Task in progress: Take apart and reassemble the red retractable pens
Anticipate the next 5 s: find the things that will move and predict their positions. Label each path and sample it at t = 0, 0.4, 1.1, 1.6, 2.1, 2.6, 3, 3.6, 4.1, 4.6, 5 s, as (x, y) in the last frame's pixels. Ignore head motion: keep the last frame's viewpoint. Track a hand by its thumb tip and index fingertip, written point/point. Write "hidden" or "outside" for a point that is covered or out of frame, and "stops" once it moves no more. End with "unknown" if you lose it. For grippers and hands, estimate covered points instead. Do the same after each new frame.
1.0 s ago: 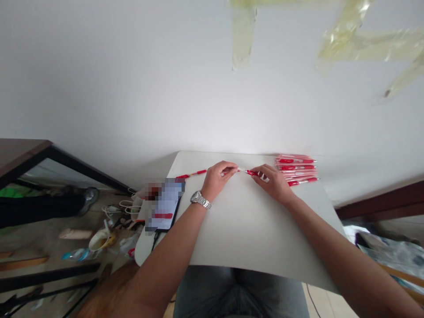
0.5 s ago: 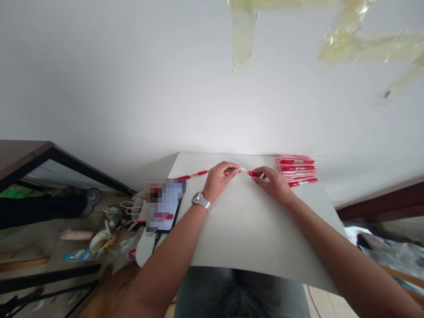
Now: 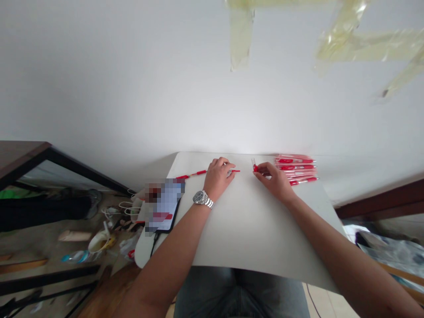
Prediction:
left hand: (234, 172)/(236, 168) (235, 172)/(236, 172) (231, 165)/(232, 164) (231, 163)/(234, 160) (233, 164)/(231, 165) (235, 167)/(236, 166) (238, 169)/(238, 168) (239, 169)/(239, 167) (238, 168)/(239, 166) (236, 166)/(237, 166) (231, 163)/(232, 165)

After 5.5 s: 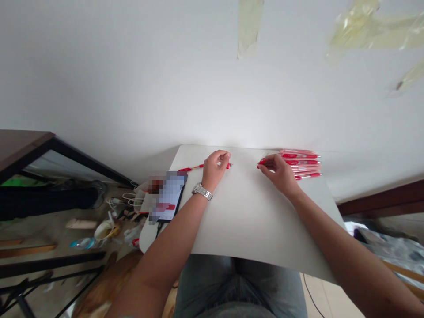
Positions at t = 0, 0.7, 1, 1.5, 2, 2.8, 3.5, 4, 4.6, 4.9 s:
left hand: (230, 155)/(231, 157) (228, 155)/(230, 157) (223, 154)/(224, 155) (222, 154)/(224, 156) (222, 154)/(225, 156) (219, 157)/(221, 160) (223, 161)/(223, 162) (225, 166)/(225, 160) (226, 170)/(226, 162) (224, 171)/(226, 162)
right hand: (258, 167)/(264, 162) (259, 168)/(266, 151) (262, 165)/(268, 152) (262, 165)/(267, 151) (261, 166)/(265, 149) (261, 167)/(262, 160) (260, 166)/(260, 161) stops

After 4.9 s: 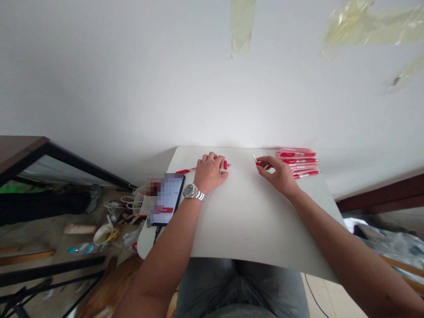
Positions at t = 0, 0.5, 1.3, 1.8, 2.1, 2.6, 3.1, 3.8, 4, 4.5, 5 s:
red pen upper body with clip: (258, 163) (258, 163) (256, 166) (253, 169) (253, 170) (254, 169) (254, 170) (253, 169) (253, 169) (252, 165) (252, 163)
clear pen lower barrel: hidden (221, 165) (223, 154) (225, 153) (231, 155) (234, 158) (236, 159) (239, 160) (239, 161) (238, 159) (240, 158)
left hand: (223, 172)/(225, 162) (224, 170)/(222, 160) (229, 158)/(227, 153) (231, 155)/(227, 150) (234, 157)/(231, 155) (237, 159)/(234, 157) (239, 161)/(236, 158) (239, 161)/(239, 160) (239, 161)/(239, 160) (234, 156)/(233, 155) (235, 157)/(233, 154)
right hand: (259, 167)/(257, 163) (259, 167)/(257, 163) (255, 170)/(253, 165) (253, 173)/(249, 168) (253, 173)/(248, 169) (253, 172)/(248, 168) (253, 172)/(248, 168) (253, 172)/(248, 168) (253, 172)/(248, 168) (254, 170)/(255, 163) (256, 167)/(255, 163)

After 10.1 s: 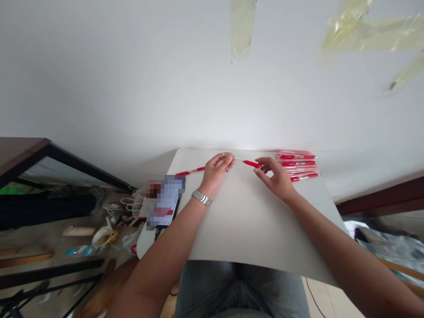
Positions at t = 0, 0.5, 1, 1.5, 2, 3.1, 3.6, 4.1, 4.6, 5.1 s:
red ink refill: hidden hidden hidden hidden hidden (221, 169) (220, 165) (220, 163) (219, 152) (216, 150)
left hand: (233, 158)/(232, 156) (234, 159)/(234, 156) (235, 160)/(235, 158) (232, 158)/(233, 157) (236, 161)/(237, 158) (219, 161)/(219, 161) (221, 165)/(218, 165) (220, 164)/(218, 167) (217, 155)/(217, 155) (216, 150)/(216, 152)
right hand: (255, 170)/(256, 163) (258, 166)/(258, 165) (259, 166)/(258, 168) (259, 166)/(257, 167) (252, 174)/(251, 167) (254, 170)/(253, 169) stops

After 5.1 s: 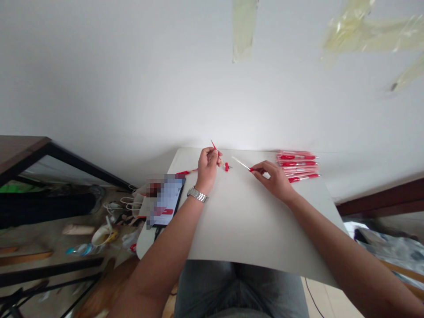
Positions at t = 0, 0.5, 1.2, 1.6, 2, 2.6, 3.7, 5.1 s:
red ink refill: (216, 149) (214, 150) (217, 150) (229, 156) (233, 158) (238, 161) (241, 161) (243, 161)
left hand: (217, 150)/(217, 152) (213, 147)/(213, 151) (217, 148)/(216, 151) (230, 156)/(228, 156) (232, 157)/(231, 157) (231, 156)/(231, 155) (230, 156)/(229, 155) (228, 169)/(230, 165)

